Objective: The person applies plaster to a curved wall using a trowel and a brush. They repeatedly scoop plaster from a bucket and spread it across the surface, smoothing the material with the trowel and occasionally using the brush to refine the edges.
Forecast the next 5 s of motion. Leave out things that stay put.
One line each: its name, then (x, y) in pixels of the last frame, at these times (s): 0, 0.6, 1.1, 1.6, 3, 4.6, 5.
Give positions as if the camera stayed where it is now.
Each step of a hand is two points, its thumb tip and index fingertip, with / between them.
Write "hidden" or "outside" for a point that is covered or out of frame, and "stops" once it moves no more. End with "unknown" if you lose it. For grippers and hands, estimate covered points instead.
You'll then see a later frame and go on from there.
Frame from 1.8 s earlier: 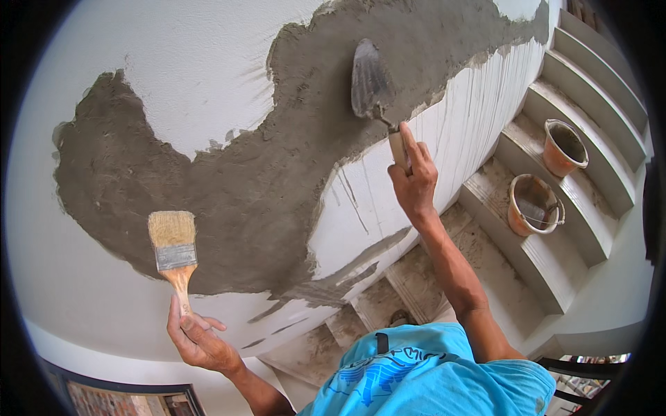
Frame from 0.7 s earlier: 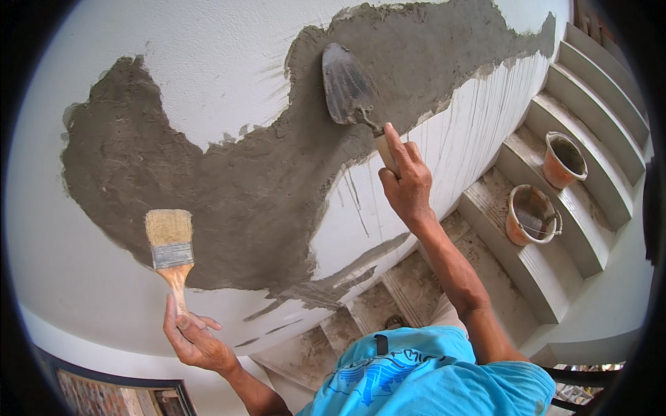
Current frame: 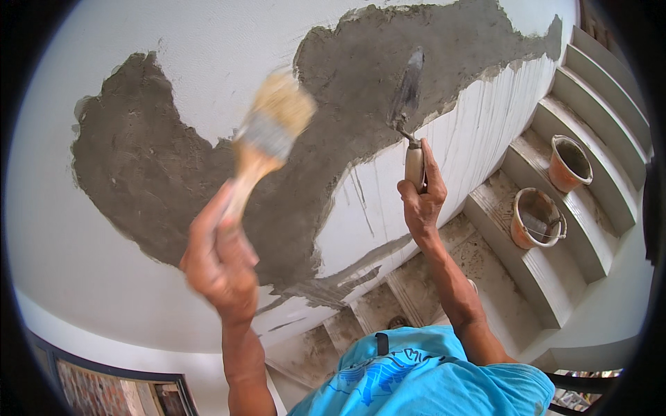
metal trowel with wooden handle: (404, 108) (404, 157) (407, 163) (368, 123) (400, 233) (389, 248) (383, 255)
paintbrush with wooden handle: (265, 137) (252, 157) (288, 148) (218, 268) (355, 153) (263, 136) (293, 186)
left hand: (223, 218)/(223, 185) (227, 216)/(228, 193) (265, 194)/(266, 174) (199, 317)/(199, 298) (332, 160)/(334, 151) (230, 154)/(232, 145) (262, 183)/(260, 175)
right hand: (409, 185)/(423, 141) (413, 229)/(423, 186) (418, 233)/(428, 190) (398, 184)/(400, 148) (421, 276)/(421, 246) (414, 289)/(412, 260) (409, 295)/(407, 266)

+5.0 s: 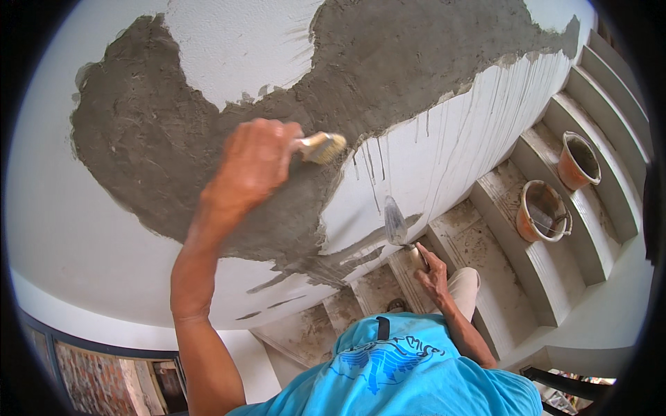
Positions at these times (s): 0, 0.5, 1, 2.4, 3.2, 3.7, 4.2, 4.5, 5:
metal trowel with wooden handle: (395, 231) (398, 229) (395, 232) (352, 119) (310, 165) (312, 167) (321, 160) (370, 102) (371, 105)
paintbrush with wooden handle: (315, 147) (303, 142) (323, 132) (289, 341) (298, 350) (302, 347) stops
left hand: (285, 142)/(282, 134) (272, 132)/(269, 128) (283, 129)/(280, 123) (280, 341)/(282, 346) (290, 350)/(293, 354) (294, 347)/(297, 354) stops
right hand: (418, 274)/(418, 244) (422, 272)/(422, 242) (420, 274)/(418, 245) (386, 182)/(382, 148) (369, 205)/(350, 176) (374, 204)/(356, 173) (382, 195)/(365, 167) (404, 170)/(399, 134) (410, 170)/(404, 134)

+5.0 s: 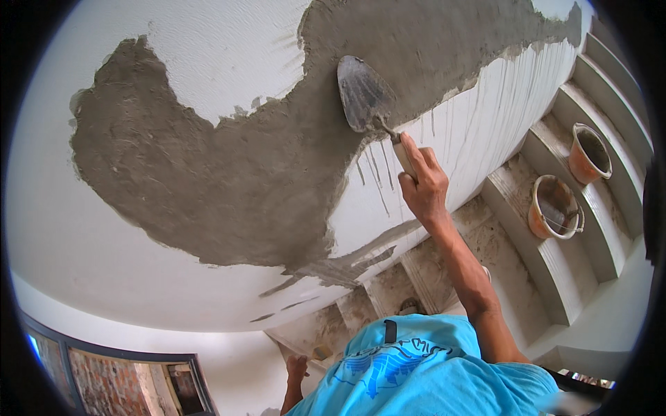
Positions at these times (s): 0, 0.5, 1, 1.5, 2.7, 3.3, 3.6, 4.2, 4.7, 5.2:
metal trowel with wooden handle: (368, 109) (385, 139) (384, 134) (383, 140) (402, 96) (406, 87) (382, 103) (408, 68) (375, 84) (359, 89)
right hand: (413, 175)/(404, 139) (412, 200)/(410, 166) (414, 195)/(413, 161) (416, 198)/(415, 161) (428, 166)/(428, 127) (434, 159)/(436, 118) (426, 170)/(424, 127) (438, 144)/(439, 99) (421, 157)/(414, 111) (415, 159)/(404, 113)

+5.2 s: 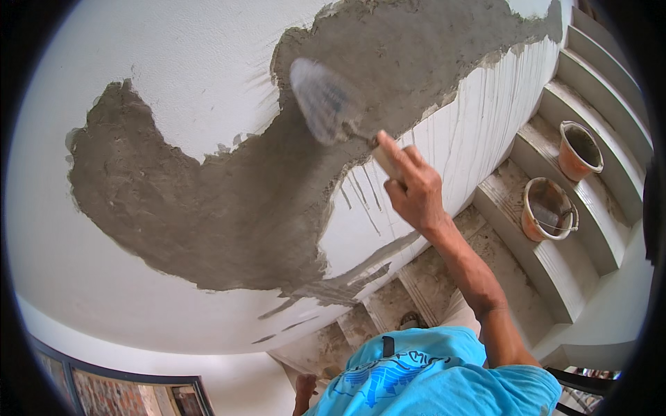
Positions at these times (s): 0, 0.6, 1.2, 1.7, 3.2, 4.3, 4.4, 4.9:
metal trowel with wooden handle: (335, 116) (399, 85) (409, 76) (408, 90) (376, 143) (349, 148) (356, 163) (360, 134)
left hand: (315, 376)/(318, 382) (319, 385)/(316, 383) (317, 381)/(316, 380) (317, 378)/(318, 376) (316, 382)/(315, 380) (324, 391)/(324, 386) (325, 385)/(323, 382) (324, 373)/(323, 376)
right hand: (395, 180)/(379, 137) (426, 158)/(428, 113) (437, 148)/(438, 104) (444, 158)/(442, 112) (434, 198)/(414, 157) (388, 208)/(377, 172) (398, 220)/(388, 183) (405, 192)/(392, 156)

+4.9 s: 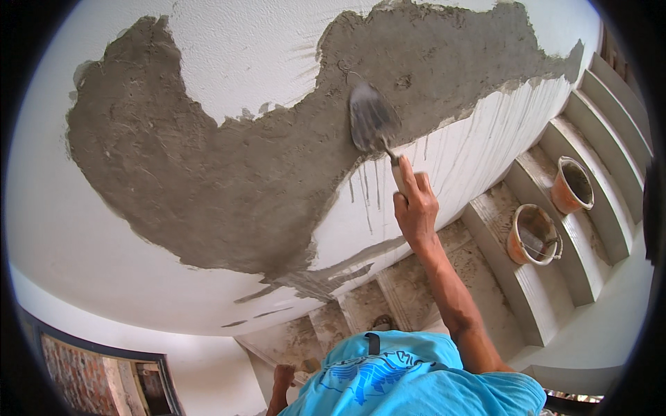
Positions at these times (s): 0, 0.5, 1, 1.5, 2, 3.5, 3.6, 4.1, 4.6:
metal trowel with wooden handle: (377, 131) (405, 116) (406, 118) (420, 144) (417, 182) (337, 168) (354, 134) (354, 140) (353, 156)
paintbrush with wooden handle: (304, 367) (304, 364) (299, 367) (282, 303) (411, 120) (281, 340) (281, 338) (286, 335) (290, 339)
left hand: (296, 365)/(294, 368) (295, 367)/(295, 370) (290, 374)/(288, 373) (252, 318)/(259, 317) (374, 128)/(374, 119) (266, 342)/(264, 345) (267, 341)/(264, 343) (271, 335)/(269, 338) (274, 339)/(272, 341)
right hand: (409, 195)/(405, 158) (421, 185)/(428, 148) (416, 190)/(427, 152) (426, 212)/(439, 174) (422, 241)/(434, 207) (387, 213)/(379, 181) (399, 195)/(396, 159) (407, 196)/(399, 159) (404, 209)/(399, 174)

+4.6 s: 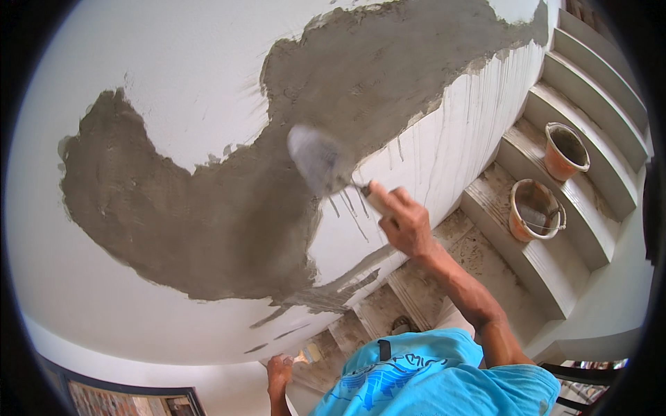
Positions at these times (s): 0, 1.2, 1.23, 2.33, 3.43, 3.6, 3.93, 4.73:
metal trowel with wooden handle: (328, 172) (347, 199) (356, 189) (364, 220) (471, 264) (468, 262) (475, 263) (484, 266)
paintbrush with wooden handle: (306, 356) (314, 347) (315, 345) (329, 340) (494, 194) (514, 193) (525, 209) (532, 213)
left hand: (290, 357)/(289, 359) (298, 351)/(300, 352) (299, 349)/(301, 350) (315, 343)/(317, 345) (478, 192)/(476, 196) (500, 189)/(498, 191) (523, 201)/(521, 200) (526, 213)/(526, 213)
right hand: (389, 214)/(374, 181) (401, 228)/(385, 201) (404, 227)/(391, 198) (417, 246)/(398, 223) (465, 299)/(464, 284) (466, 299)/(463, 285) (471, 298)/(467, 284) (479, 299)/(474, 286)

